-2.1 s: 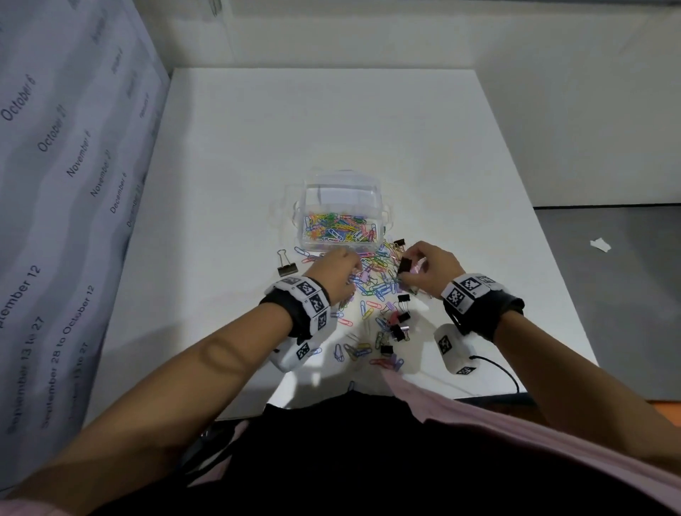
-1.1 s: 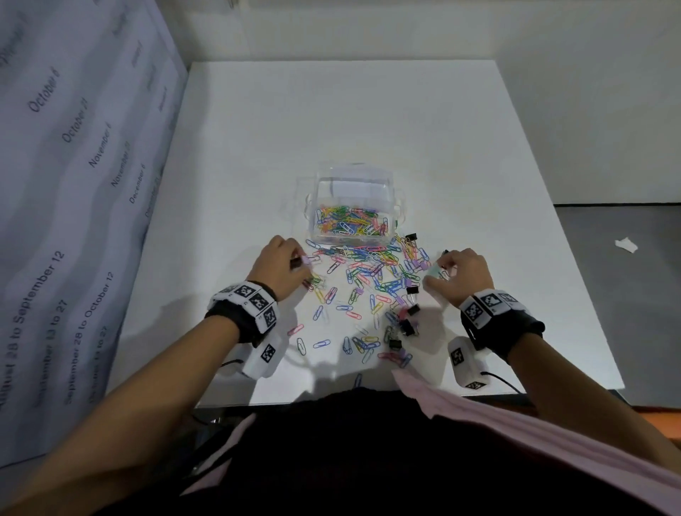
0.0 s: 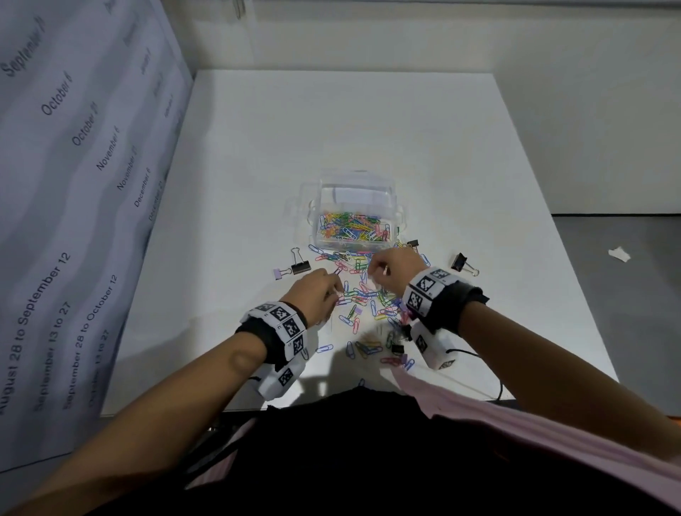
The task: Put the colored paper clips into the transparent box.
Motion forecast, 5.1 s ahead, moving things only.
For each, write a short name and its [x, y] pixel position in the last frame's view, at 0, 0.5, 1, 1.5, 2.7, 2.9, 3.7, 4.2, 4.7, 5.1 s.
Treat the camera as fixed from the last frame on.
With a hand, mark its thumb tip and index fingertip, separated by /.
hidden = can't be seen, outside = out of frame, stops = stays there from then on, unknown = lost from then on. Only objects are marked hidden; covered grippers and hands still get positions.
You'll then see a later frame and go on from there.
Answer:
left hand: [337, 293]/[339, 287] [342, 203]/[350, 203] [348, 296]/[347, 279] [349, 299]/[346, 291] [340, 305]/[340, 281] [338, 315]/[338, 289] [345, 265]/[344, 264] [338, 218]/[350, 207] [339, 272]/[348, 267] [347, 276]/[346, 275]
right hand: [381, 266]/[369, 273] [368, 304]/[368, 287] [381, 218]/[386, 213] [370, 309]/[370, 284] [393, 235]/[384, 238] [379, 219]/[376, 213] [385, 262]/[373, 268] [382, 246]/[375, 244] [385, 272]/[373, 278] [384, 218]/[376, 219]

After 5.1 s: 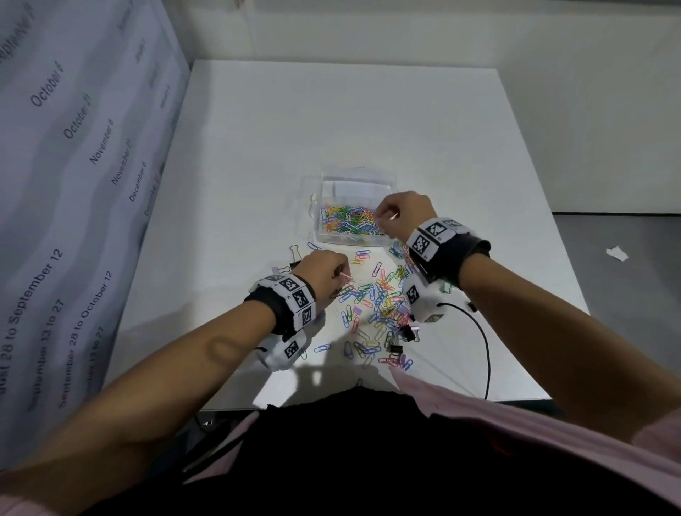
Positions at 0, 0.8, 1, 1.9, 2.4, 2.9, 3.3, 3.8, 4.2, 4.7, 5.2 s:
transparent plastic box: [354, 209] [354, 209] [354, 209] [357, 208] [360, 219] stops
left hand: [346, 275]/[345, 274] [344, 242]/[350, 234] [344, 287]/[343, 267] [336, 237]/[344, 231] [324, 243]/[346, 234] [355, 306]/[355, 275] [344, 289]/[346, 283] [347, 226]/[351, 222] [345, 233]/[357, 230] [369, 315]/[363, 276] [357, 291]/[363, 286]
right hand: [385, 217]/[376, 218] [380, 300]/[384, 284] [383, 287]/[384, 284] [382, 243]/[377, 234] [388, 281]/[380, 270] [380, 291]/[373, 291] [384, 229]/[384, 229] [376, 295]/[386, 275] [378, 301]/[376, 294] [379, 227]/[378, 223] [385, 302]/[385, 279]

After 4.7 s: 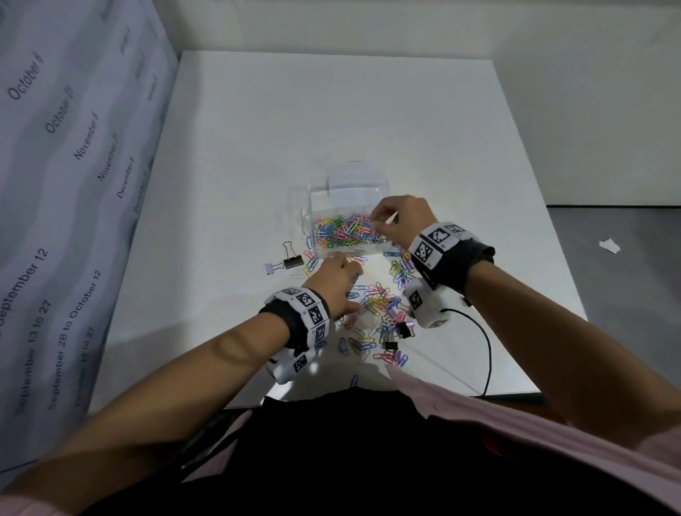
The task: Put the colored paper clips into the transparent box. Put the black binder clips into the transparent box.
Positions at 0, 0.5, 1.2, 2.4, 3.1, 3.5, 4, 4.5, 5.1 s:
transparent plastic box: [350, 218] [350, 218] [350, 218] [350, 218] [348, 205] stops
large black binder clip: [293, 262] [293, 262] hidden [281, 256] [272, 253] stops
left hand: [364, 311]/[358, 272] [351, 287]/[358, 282] [337, 248]/[346, 244] [293, 286]/[290, 266] [322, 285]/[330, 264] [299, 289]/[297, 262] [339, 301]/[336, 263] [335, 293]/[336, 284] [331, 239]/[332, 235]
right hand: [373, 222]/[372, 219] [379, 298]/[380, 275] [385, 240]/[374, 248] [346, 277]/[332, 266] [364, 231]/[359, 226] [347, 282]/[322, 257] [366, 303]/[365, 264] [368, 278]/[360, 280] [367, 236]/[368, 230]

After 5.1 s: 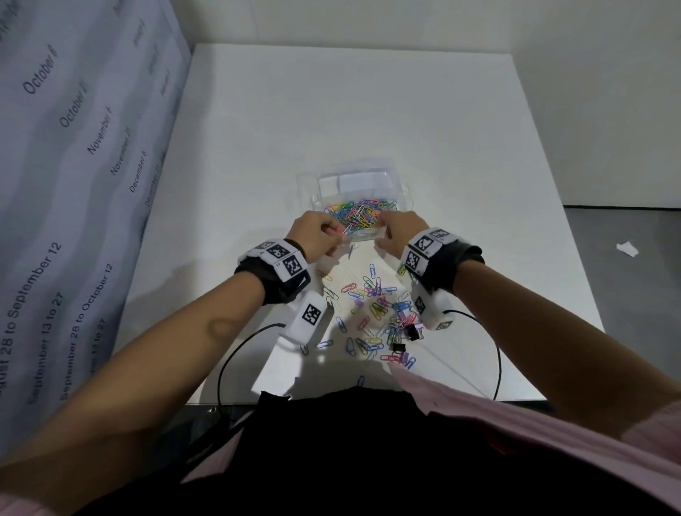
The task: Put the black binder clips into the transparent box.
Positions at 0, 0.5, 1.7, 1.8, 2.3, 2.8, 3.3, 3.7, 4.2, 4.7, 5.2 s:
transparent plastic box: [360, 203] [359, 219] stops
left hand: [341, 238]/[342, 234] [325, 236]/[346, 226] [324, 280]/[329, 282] [323, 281]/[328, 284] [337, 247]/[341, 250] [353, 282]/[347, 266] [348, 298]/[348, 287] [337, 269]/[344, 273] [337, 214]/[343, 215] [326, 312]/[335, 286] [334, 295]/[329, 294]
right hand: [377, 235]/[378, 230] [389, 265]/[379, 257] [355, 306]/[362, 284] [350, 305]/[353, 293] [376, 241]/[371, 244] [367, 298]/[364, 261] [370, 305]/[368, 294] [379, 272]/[372, 271] [376, 246]/[368, 238] [350, 321]/[344, 282] [372, 294]/[363, 294]

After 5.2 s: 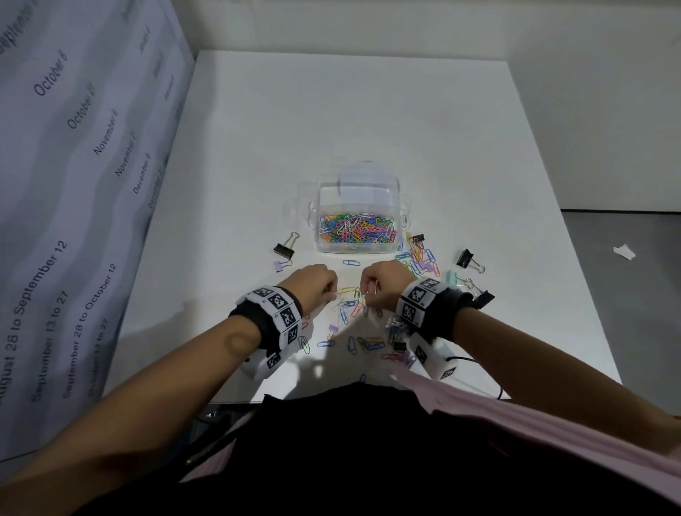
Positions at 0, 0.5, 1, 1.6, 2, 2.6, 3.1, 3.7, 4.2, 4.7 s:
left hand: [336, 294]/[330, 293] [344, 241]/[346, 246] [339, 244]/[355, 236] [339, 329]/[330, 317] [336, 332]/[332, 326] [309, 312]/[311, 315] [306, 345]/[296, 299] [365, 328]/[359, 283] [358, 330]/[354, 294] [346, 277]/[350, 274]
right hand: [373, 293]/[364, 293] [391, 224]/[379, 225] [377, 263]/[368, 253] [364, 303]/[347, 299] [366, 363]/[370, 351] [362, 318]/[376, 320] [368, 324]/[363, 280] [367, 308]/[360, 291] [363, 316]/[358, 303] [369, 320]/[367, 290]

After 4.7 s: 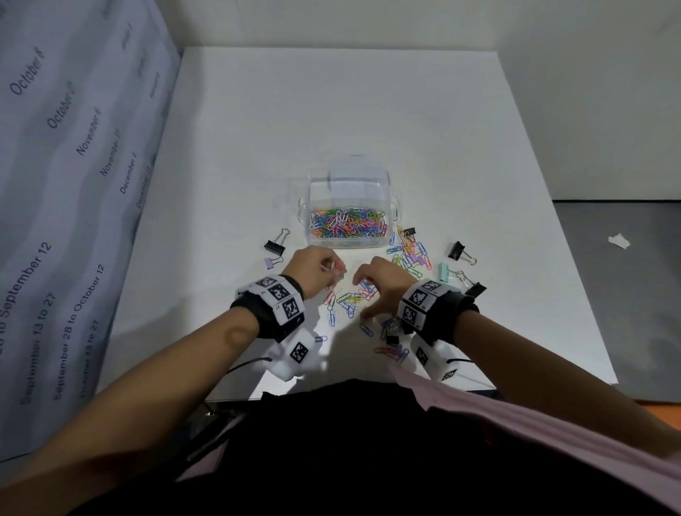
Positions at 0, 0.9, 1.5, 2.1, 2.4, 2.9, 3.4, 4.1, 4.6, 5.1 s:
bunch of colored paper clips: [354, 297] [354, 297] [348, 306] [364, 292] [366, 230] hidden hidden hidden hidden hidden
left hand: [336, 272]/[341, 269] [329, 291]/[335, 271] [336, 323]/[338, 282] [334, 291]/[332, 292] [333, 261]/[330, 265] [331, 218]/[330, 221] [330, 324]/[334, 280] [340, 299]/[342, 295] [332, 290]/[337, 292] [336, 209]/[338, 202]
right hand: [360, 314]/[358, 285] [381, 226]/[367, 229] [361, 324]/[354, 280] [375, 281]/[363, 285] [371, 229]/[365, 225] [384, 265]/[376, 266] [365, 323]/[362, 292] [375, 309]/[367, 309] [386, 244]/[373, 249] [382, 248]/[370, 252]

